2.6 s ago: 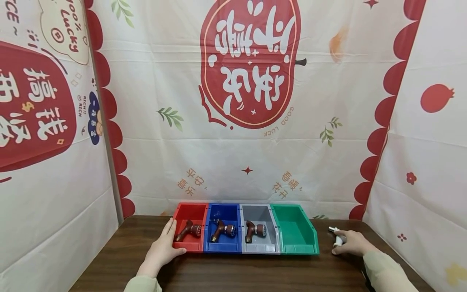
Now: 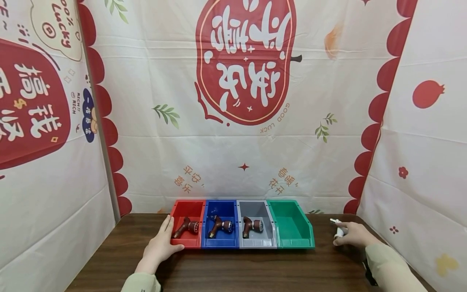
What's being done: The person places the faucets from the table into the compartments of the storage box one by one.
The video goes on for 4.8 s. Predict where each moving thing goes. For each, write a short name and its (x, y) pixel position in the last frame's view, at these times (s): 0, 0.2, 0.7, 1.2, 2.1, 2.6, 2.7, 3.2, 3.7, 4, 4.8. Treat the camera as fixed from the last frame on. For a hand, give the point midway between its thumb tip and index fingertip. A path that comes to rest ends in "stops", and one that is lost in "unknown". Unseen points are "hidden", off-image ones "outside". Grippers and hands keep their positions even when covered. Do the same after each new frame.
white plastic faucet: (341, 230) (341, 229) (343, 229) (343, 228) (345, 226) (346, 224) (346, 224) (346, 222) stops
right hand: (343, 232) (344, 231) (346, 231) (346, 231) (348, 228) (348, 226) (348, 226) (348, 224) stops

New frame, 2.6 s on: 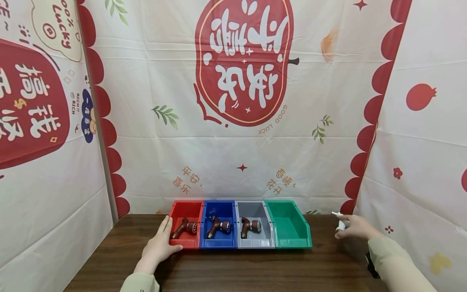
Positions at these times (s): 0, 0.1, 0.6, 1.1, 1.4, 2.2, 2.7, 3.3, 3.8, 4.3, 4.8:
white plastic faucet: (342, 224) (342, 224) (342, 222) (342, 222) (341, 221) (340, 220) (338, 219) (337, 217) (334, 215) (331, 213) (329, 211)
right hand: (345, 226) (345, 225) (345, 224) (344, 224) (344, 223) (342, 223) (340, 221) (339, 220) (337, 218) (334, 216) (332, 214)

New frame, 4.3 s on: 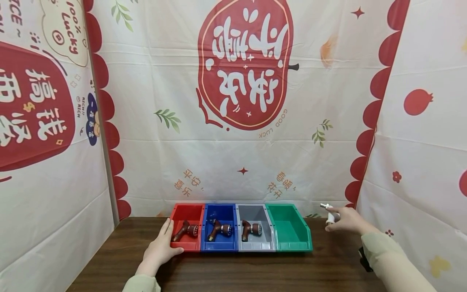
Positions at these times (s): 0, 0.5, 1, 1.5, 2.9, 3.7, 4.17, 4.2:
white plastic faucet: (331, 216) (330, 214) (329, 214) (328, 213) (326, 212) stops

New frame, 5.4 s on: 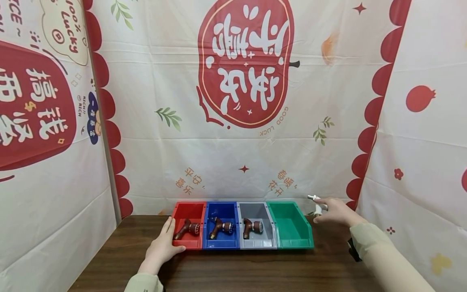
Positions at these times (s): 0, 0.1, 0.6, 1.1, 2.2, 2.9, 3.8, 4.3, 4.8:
white plastic faucet: (319, 208) (318, 208) (316, 207) (315, 206) (313, 206) (309, 204) (307, 205) (305, 205) (302, 205)
right hand: (322, 211) (321, 211) (319, 211) (318, 210) (315, 209) (312, 208) (310, 208) (307, 208) (305, 208)

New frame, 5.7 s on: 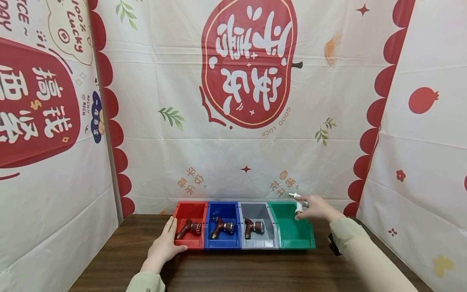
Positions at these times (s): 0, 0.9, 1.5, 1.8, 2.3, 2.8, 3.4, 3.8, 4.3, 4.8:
white plastic faucet: (300, 205) (296, 206) (292, 207) (292, 208) (291, 209) (289, 210) (288, 212) (287, 213) stops
right hand: (302, 208) (298, 210) (295, 211) (294, 212) (293, 213) (292, 214) (291, 216) (290, 217) stops

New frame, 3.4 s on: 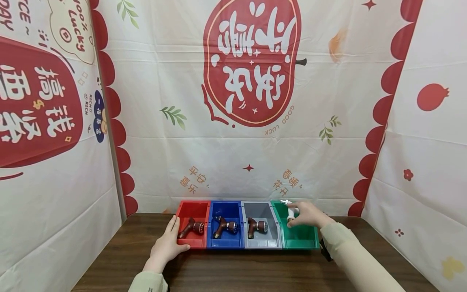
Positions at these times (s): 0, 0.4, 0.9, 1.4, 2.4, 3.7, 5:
white plastic faucet: (291, 212) (291, 213) (290, 214) (288, 215) (287, 217) stops

